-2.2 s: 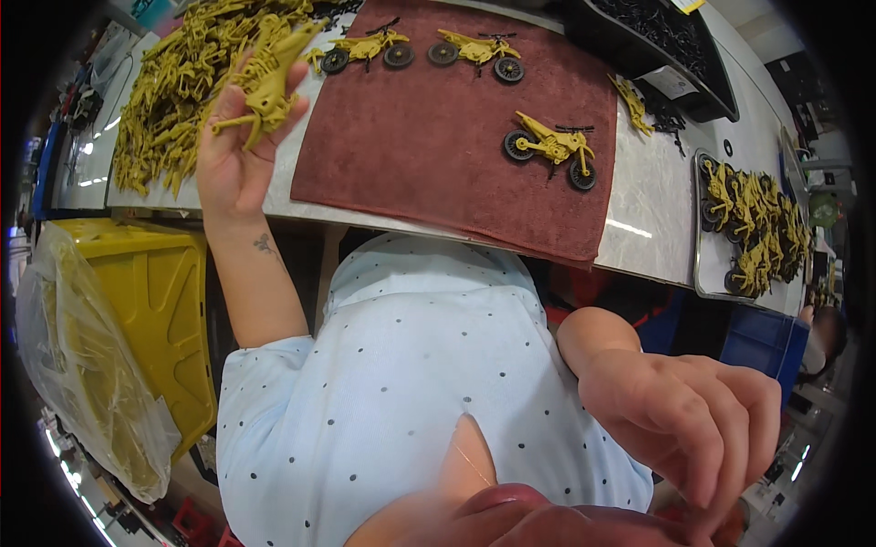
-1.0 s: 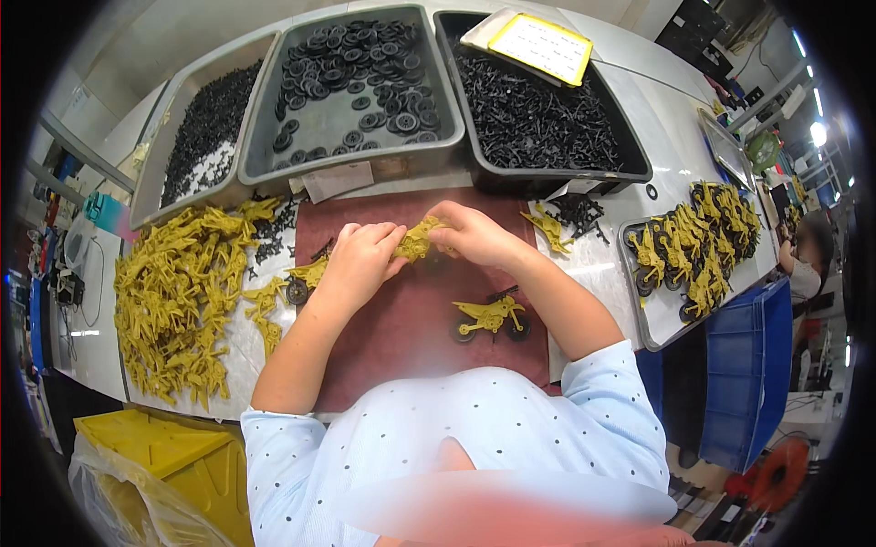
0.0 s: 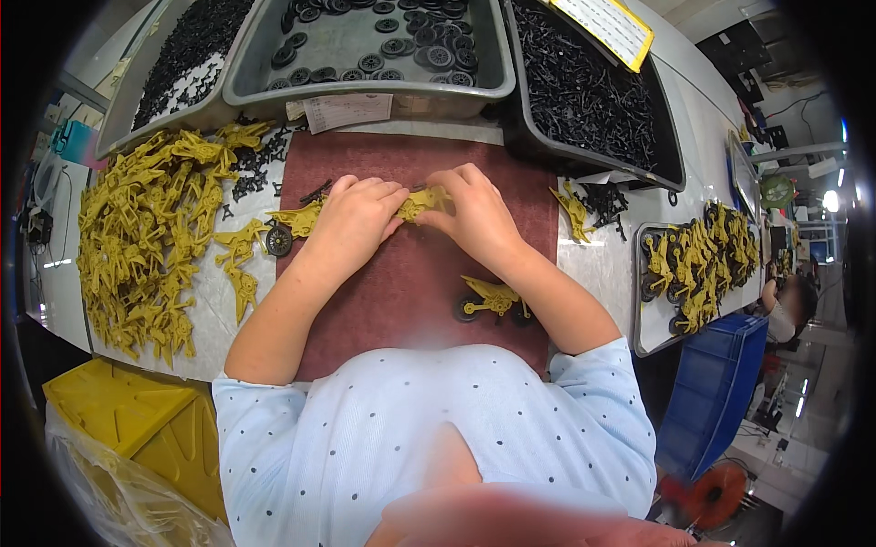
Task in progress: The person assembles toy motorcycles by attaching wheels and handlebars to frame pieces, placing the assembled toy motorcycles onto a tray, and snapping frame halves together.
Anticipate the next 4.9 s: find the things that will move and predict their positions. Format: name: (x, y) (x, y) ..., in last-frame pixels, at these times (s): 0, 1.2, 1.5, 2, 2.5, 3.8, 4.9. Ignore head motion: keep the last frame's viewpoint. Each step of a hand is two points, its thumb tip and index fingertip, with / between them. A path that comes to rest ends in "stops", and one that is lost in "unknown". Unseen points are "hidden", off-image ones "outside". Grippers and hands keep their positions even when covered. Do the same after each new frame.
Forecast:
yellow toy motorcycle with black wheels: (422, 206) (431, 211) (426, 210) (430, 207) (451, 231) (477, 277) (483, 285)
left hand: (395, 221)/(406, 192) (408, 237)/(412, 213) (410, 234)/(411, 213) (411, 227)/(411, 209) (423, 249)/(424, 230) (454, 293)/(450, 250) (444, 292)/(462, 261)
right hand: (421, 218)/(433, 183) (429, 229)/(441, 169) (427, 225)/(435, 178) (428, 227)/(434, 171) (451, 248)/(445, 214) (501, 301)/(497, 253) (484, 279)/(494, 266)

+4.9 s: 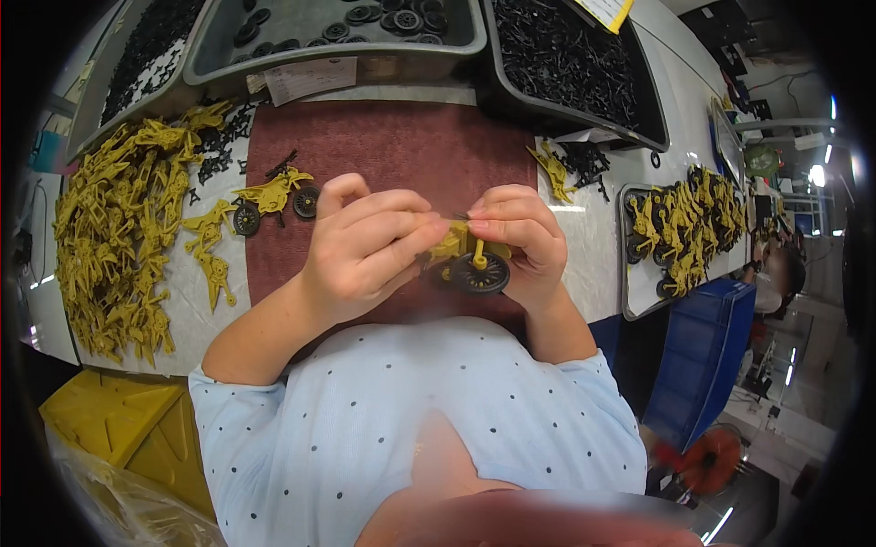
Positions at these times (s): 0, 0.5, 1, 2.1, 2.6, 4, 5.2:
yellow toy motorcycle with black wheels: (463, 249) (451, 198) stops
yellow toy motorcycle with black wheels: (274, 197) (274, 197) (274, 197) (294, 190) (292, 187) (305, 176) (334, 235)
yellow motorcycle frame half: (216, 276) (216, 276) (221, 256) (284, 192) (282, 190) (298, 175) hidden
left hand: (421, 260)/(439, 225) (446, 228)/(467, 206) (243, 268)/(217, 266) (284, 207)/(288, 179) (280, 201)/(287, 168) (291, 208)/(293, 177) (314, 246)/(326, 229)
right hand: (464, 245)/(474, 230) (495, 243)/(494, 217) (392, 280)/(377, 267) (316, 189)/(299, 165) (312, 191)/(297, 165) (295, 197)/(306, 136) (354, 263)/(335, 222)

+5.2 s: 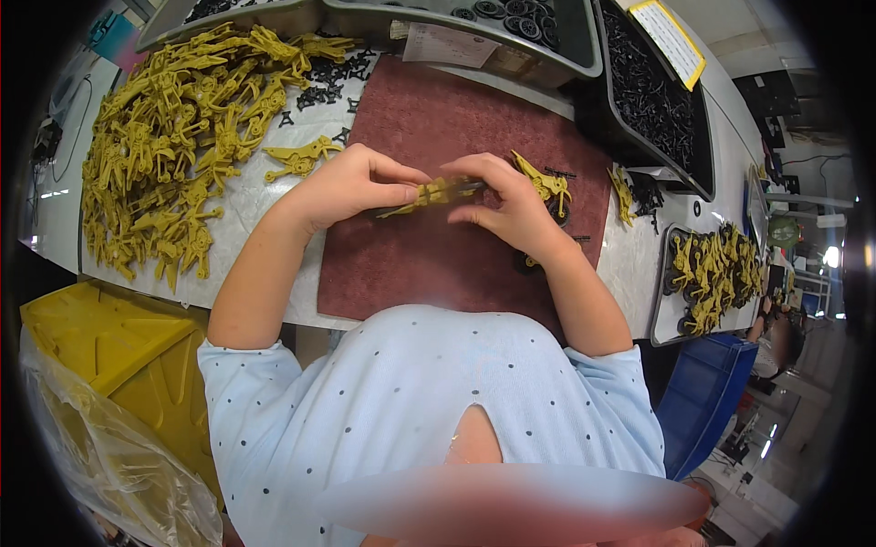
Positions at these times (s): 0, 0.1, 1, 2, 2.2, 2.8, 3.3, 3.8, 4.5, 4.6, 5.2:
yellow toy motorcycle with black wheels: (543, 185) (543, 185) (543, 185) (543, 185) (543, 185) (543, 185) (543, 185) (544, 200) (557, 257) (556, 265) (554, 266)
yellow toy motorcycle with black wheels: (431, 196) (432, 197) (449, 207) (456, 210) (455, 218) (465, 212) (444, 216) (538, 183) (552, 247) (551, 255) (556, 253)
yellow toy motorcycle with black wheels: (537, 258) (537, 258) (537, 258) (537, 258) (537, 258) (537, 258) (537, 258) (537, 258) (537, 258) (537, 258) (596, 304)
left hand: (413, 200)/(421, 189) (420, 196)/(430, 187) (412, 200)/(429, 190) (431, 208)/(440, 185) (427, 215)/(435, 196) (438, 229)/(458, 206) (417, 230)/(454, 188) (514, 190)/(549, 157) (526, 273)/(557, 216) (520, 277)/(557, 226) (525, 301)/(555, 231)
right hand: (448, 226)/(442, 182) (453, 213)/(452, 172) (441, 219)/(450, 184) (444, 226)/(463, 189) (442, 231)/(456, 196) (665, 489)/(713, 474) (646, 516)/(678, 519) stops

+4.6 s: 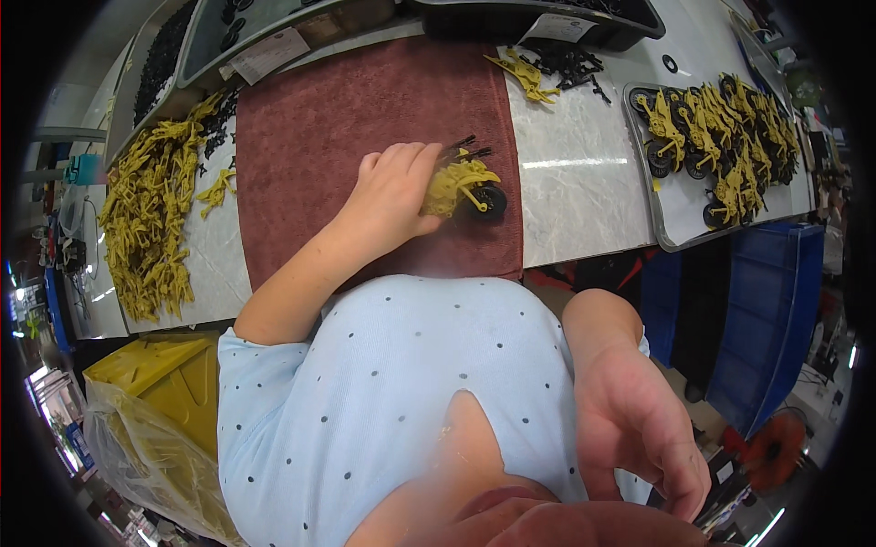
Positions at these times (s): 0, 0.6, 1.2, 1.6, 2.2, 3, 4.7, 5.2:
yellow toy motorcycle with black wheels: (458, 185) (453, 186) (448, 186) (425, 189) (410, 200) (433, 177) (711, 188) (706, 188)
yellow toy motorcycle with black wheels: (453, 176) (449, 171) (433, 173) (414, 172) (404, 185) (439, 163) (720, 185) (722, 190)
yellow toy motorcycle with black wheels: (461, 200) (454, 208) (452, 211) (426, 213) (415, 223) (427, 193) (702, 189) (696, 188)
left hand: (431, 213)/(438, 142) (446, 237)/(433, 148) (442, 234)/(419, 146) (343, 154)/(321, 101) (325, 156)/(329, 135) (319, 150)/(326, 134) stops
right hand: (611, 528)/(655, 542) (586, 542)/outside (587, 519)/outside (453, 214)/(436, 141) (461, 239)/(423, 180) (461, 224)/(429, 158) (687, 199)/(724, 192) (686, 206)/(716, 182)

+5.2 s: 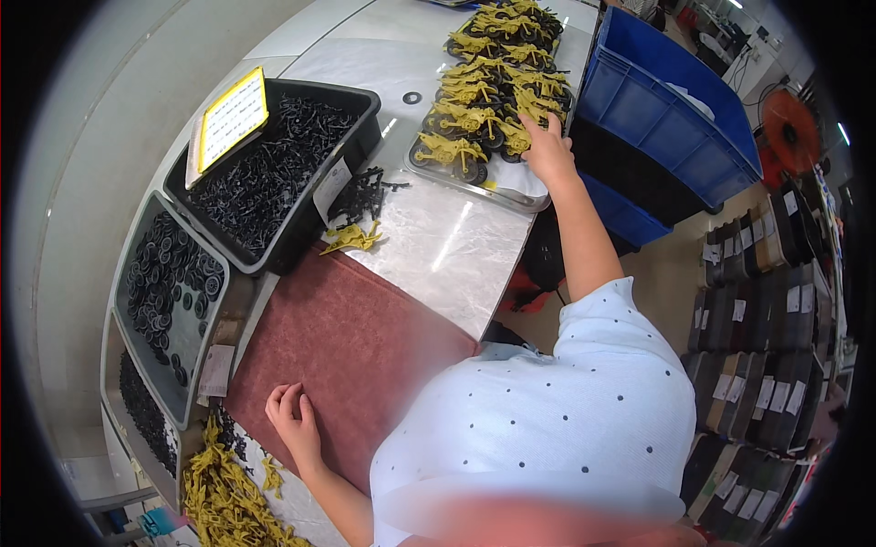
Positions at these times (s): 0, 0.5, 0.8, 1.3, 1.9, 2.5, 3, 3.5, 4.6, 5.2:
yellow motorcycle frame without wheels: hidden hidden hidden hidden hidden (258, 507) (246, 507) (306, 400) (301, 417) (300, 413)
right hand: (528, 158)/(521, 117) (520, 153)/(525, 112) (502, 130)/(522, 107) (499, 131)/(520, 106) (446, 217)/(440, 185) (398, 308)/(373, 295) (398, 307)/(376, 296) (339, 373)/(309, 365) (325, 407)/(292, 386) (330, 388)/(307, 396)

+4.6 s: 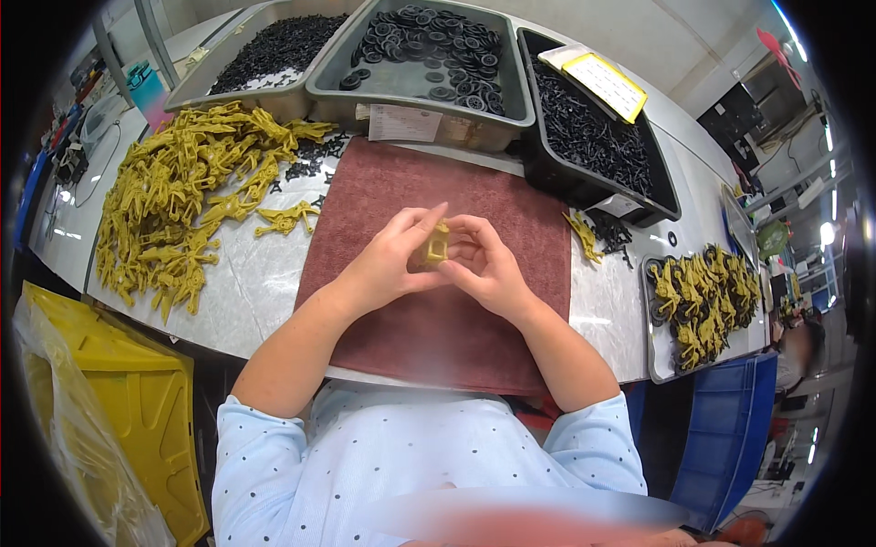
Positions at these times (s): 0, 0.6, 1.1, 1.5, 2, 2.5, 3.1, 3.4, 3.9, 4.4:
yellow motorcycle frame without wheels: (434, 243) (438, 240) (437, 238) (422, 222) (376, 218) stops
yellow motorcycle frame without wheels: hidden hidden hidden hidden hidden (293, 215) (457, 235) (448, 245) (453, 248) (480, 234)
left hand: (437, 276)/(449, 206) (435, 265)/(444, 213) (429, 253)/(433, 210) (330, 217)/(323, 177) (261, 216)/(260, 186) (296, 183)/(301, 166) (449, 258)/(464, 209) (461, 268)/(465, 217) (455, 268)/(462, 226) (337, 193)/(322, 166)
right hand: (441, 266)/(444, 221) (454, 264)/(444, 242) (450, 257)/(450, 244) (449, 218)/(451, 214) (414, 263)/(408, 229) (421, 244)/(413, 215) (463, 246)/(463, 223) (469, 262)/(466, 244) (466, 269)/(469, 258) (505, 247)/(512, 242)

